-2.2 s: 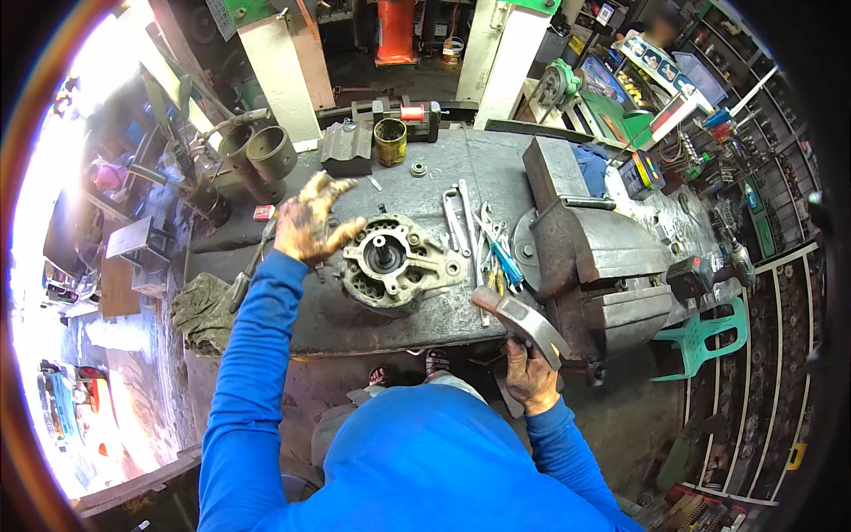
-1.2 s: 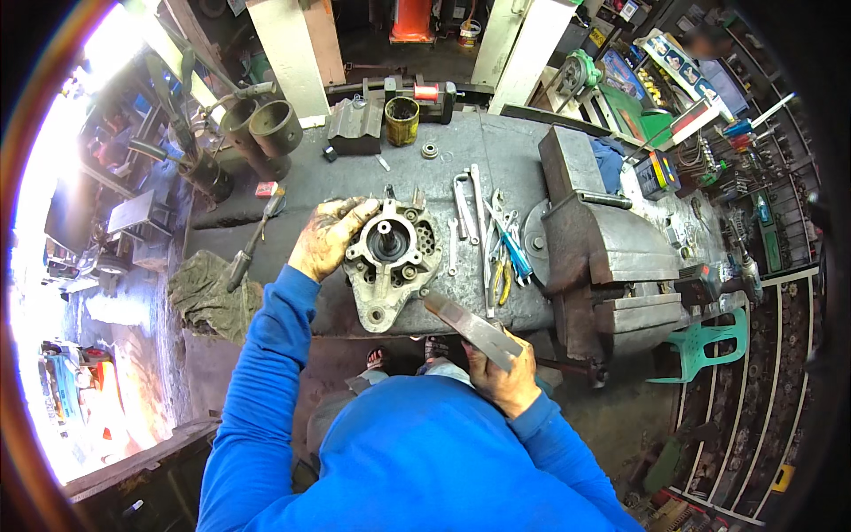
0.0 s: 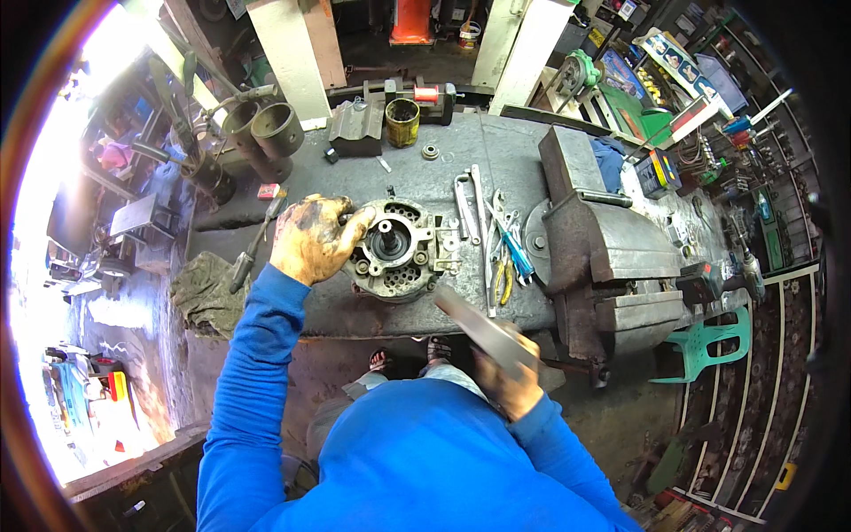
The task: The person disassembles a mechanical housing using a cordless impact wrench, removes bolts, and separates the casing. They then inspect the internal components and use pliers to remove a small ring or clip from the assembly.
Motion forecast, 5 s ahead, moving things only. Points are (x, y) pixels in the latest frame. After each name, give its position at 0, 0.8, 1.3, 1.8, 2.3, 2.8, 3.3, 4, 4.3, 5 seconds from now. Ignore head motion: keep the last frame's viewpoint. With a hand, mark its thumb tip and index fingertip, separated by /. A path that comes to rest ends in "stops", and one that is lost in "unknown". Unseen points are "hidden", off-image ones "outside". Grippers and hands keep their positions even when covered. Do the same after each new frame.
claw hammer with blue handle: (487, 339) (495, 231) (527, 230) (524, 252) stops
cordless impact wrench: (729, 277) (729, 277) (729, 277) (729, 277) (719, 273) (747, 320) (658, 412) (574, 374) (577, 337) (563, 281)
left hand: (363, 220)/(347, 215) (301, 244)/(286, 216) (350, 349)/(359, 342) (422, 352)/(433, 343) (444, 374)/(435, 364) (460, 354)/(454, 347) (485, 442)/(497, 412) (364, 471)/(355, 443) (387, 457)/(397, 435) (376, 412)/(368, 368)
right hand: (476, 348)/(482, 337) (492, 247)/(501, 228) (473, 229)/(480, 221) (711, 344)/(706, 339) (722, 270)/(718, 276) (740, 325)/(748, 315) (626, 442)/(672, 374) (446, 419)/(458, 354) (455, 400)/(461, 339) (426, 354)/(430, 304)

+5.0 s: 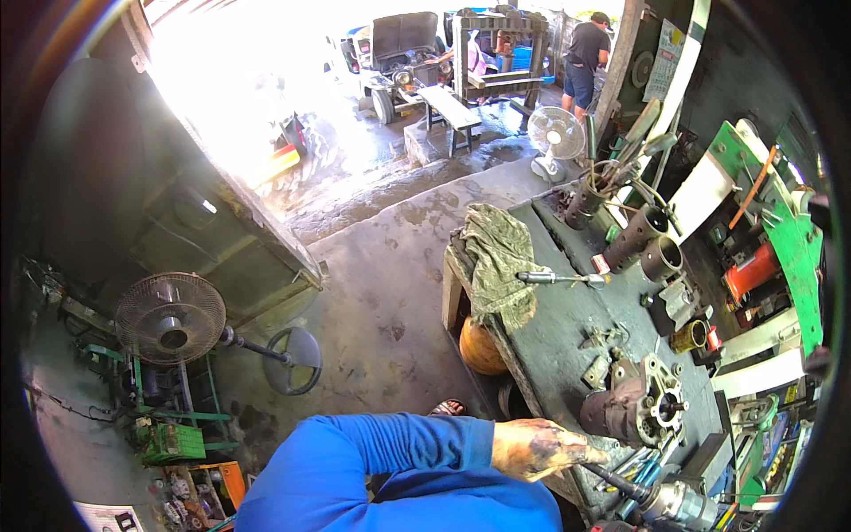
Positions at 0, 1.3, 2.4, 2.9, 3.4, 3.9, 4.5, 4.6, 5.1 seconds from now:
cordless impact wrench: (678, 508) (720, 522) (741, 423) (741, 421) (737, 412) (735, 420) (736, 425) (738, 425) (741, 431)
left hand: (559, 470)/(606, 450) (638, 374)/(674, 377) (626, 400)/(647, 400) (627, 404)/(647, 402) (612, 388)/(673, 372) (613, 400)/(669, 376) stops
right hand: (585, 469)/(613, 449) outside/(703, 511) (715, 460)/(725, 430) (713, 463)/(726, 428) (713, 455)/(714, 442) (702, 468)/(715, 440) (705, 472)/(721, 442) stops

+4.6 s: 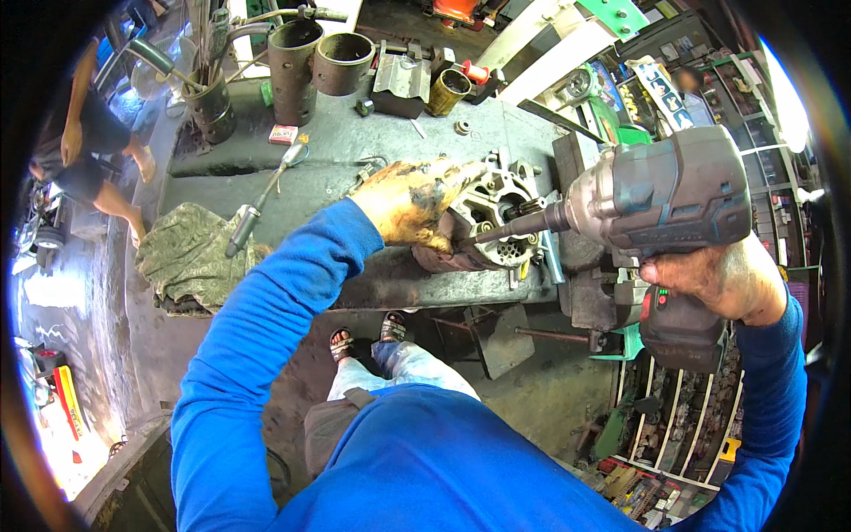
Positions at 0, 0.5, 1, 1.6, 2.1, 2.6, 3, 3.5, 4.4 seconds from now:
cordless impact wrench: (661, 213) (670, 217) (668, 250) (665, 294) (658, 332) (658, 336) (654, 353) (649, 366) (661, 349)
long steel bolt: hidden hidden (448, 227) (436, 231) (426, 234) (355, 161) hidden hidden (362, 224)
left hand: (445, 249)/(478, 169) (439, 248)/(476, 165) (454, 245)/(453, 223) (495, 176)/(509, 130) (437, 245)/(433, 235) (365, 188)/(364, 176) (359, 254)/(361, 240) (501, 288)/(505, 214) (494, 280)/(511, 208)
right hand: (652, 280)/(642, 230) (655, 283)/(647, 226) (650, 302)/(651, 235) (629, 320)/(637, 266) (647, 356)/(650, 304) (649, 357)/(651, 306) (633, 376)/(636, 327) (620, 393)/(645, 344) (640, 377)/(644, 345)

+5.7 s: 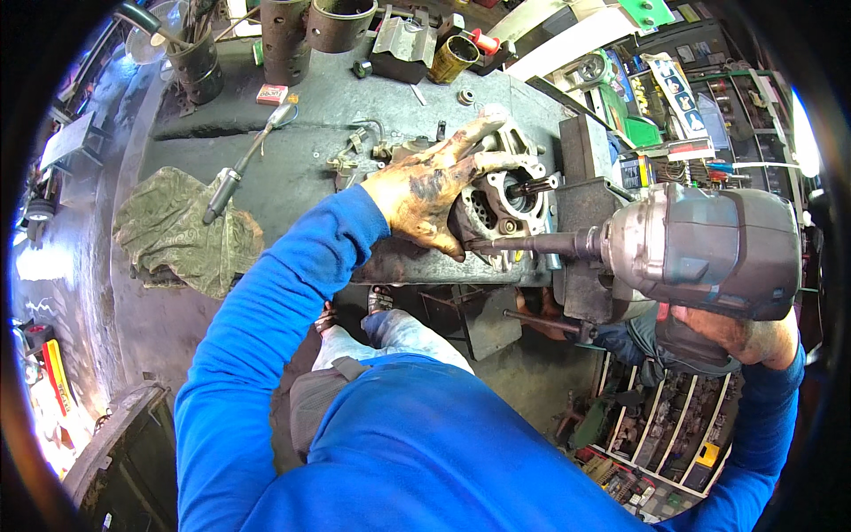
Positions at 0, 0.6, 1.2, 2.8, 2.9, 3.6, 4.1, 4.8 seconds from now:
metal alternator housing: hidden hidden (494, 188) (470, 192) (470, 192) (486, 190) stops
cordless impact wrench: (701, 259) (706, 258) (680, 298) (624, 369) (624, 370) (603, 366) (602, 368) (658, 347)
right hand: (682, 319)/(673, 295) (696, 329)/(682, 311) (662, 360)/(669, 304) (602, 384)/(609, 347) (600, 385)/(607, 349) (576, 383)/(582, 365) (585, 381)/(586, 360) (633, 385)/(636, 346)

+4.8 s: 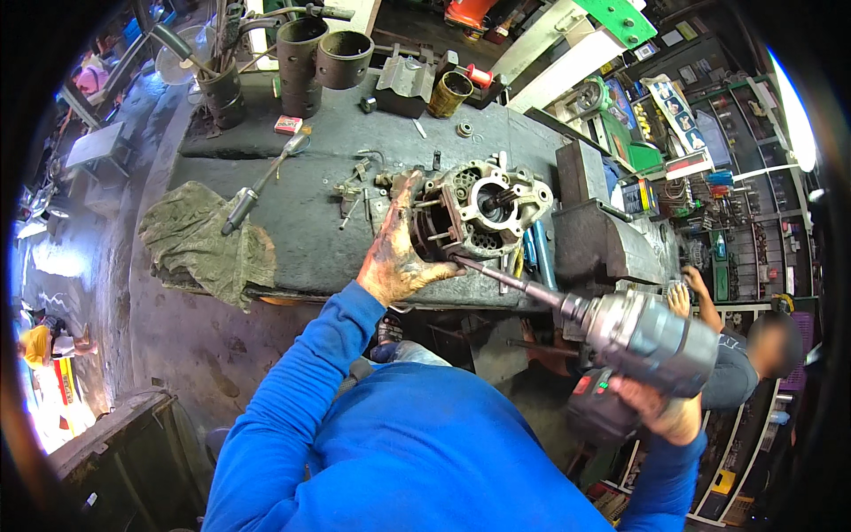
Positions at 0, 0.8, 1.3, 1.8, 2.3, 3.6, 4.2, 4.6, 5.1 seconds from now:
cordless impact wrench: (641, 348) (675, 239) (681, 230) (687, 238) (651, 303) (611, 392) (607, 395) (617, 396) (669, 335)
left hand: (455, 275)/(414, 179) (461, 271)/(410, 177) (463, 270)/(412, 180) (462, 275)/(413, 179) (435, 250)/(426, 224) (424, 229)/(381, 161) (476, 274)/(472, 187) (481, 274)/(477, 188) (456, 272)/(468, 191)
right hand: (616, 389)/(618, 349) (657, 313)/(651, 272) (670, 287)/(663, 261) (669, 298)/(661, 276) (632, 345)/(627, 326) (580, 409)/(589, 384) (588, 406)/(594, 385) (583, 414)/(595, 392) (641, 380)/(642, 341)

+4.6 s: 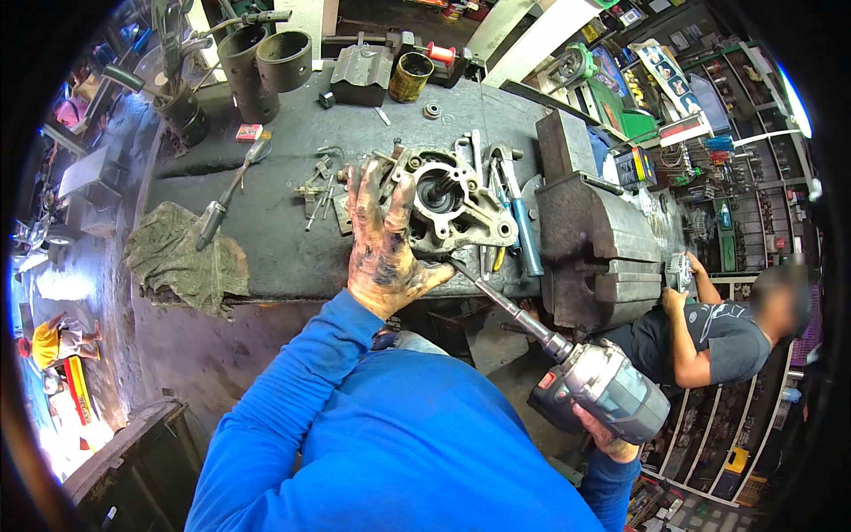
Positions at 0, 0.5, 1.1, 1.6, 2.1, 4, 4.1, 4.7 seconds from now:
cordless impact wrench: (609, 391) (659, 334) (661, 223) (672, 214) (675, 218) (645, 274) (640, 280) (632, 286)
left hand: (445, 266)/(414, 178) (422, 266)/(410, 181) (412, 262)/(399, 144) (410, 264)/(407, 143) (409, 265)/(405, 145) (404, 261)/(393, 232) (402, 262)/(392, 234) (369, 257)/(358, 242)
right hand: (572, 410)/(585, 386) (624, 386)/(626, 340) (648, 296)/(629, 260) (645, 287)/(637, 261) (653, 297)/(648, 272) (632, 342)/(631, 280) (626, 349)/(630, 283) (604, 304)/(610, 257)

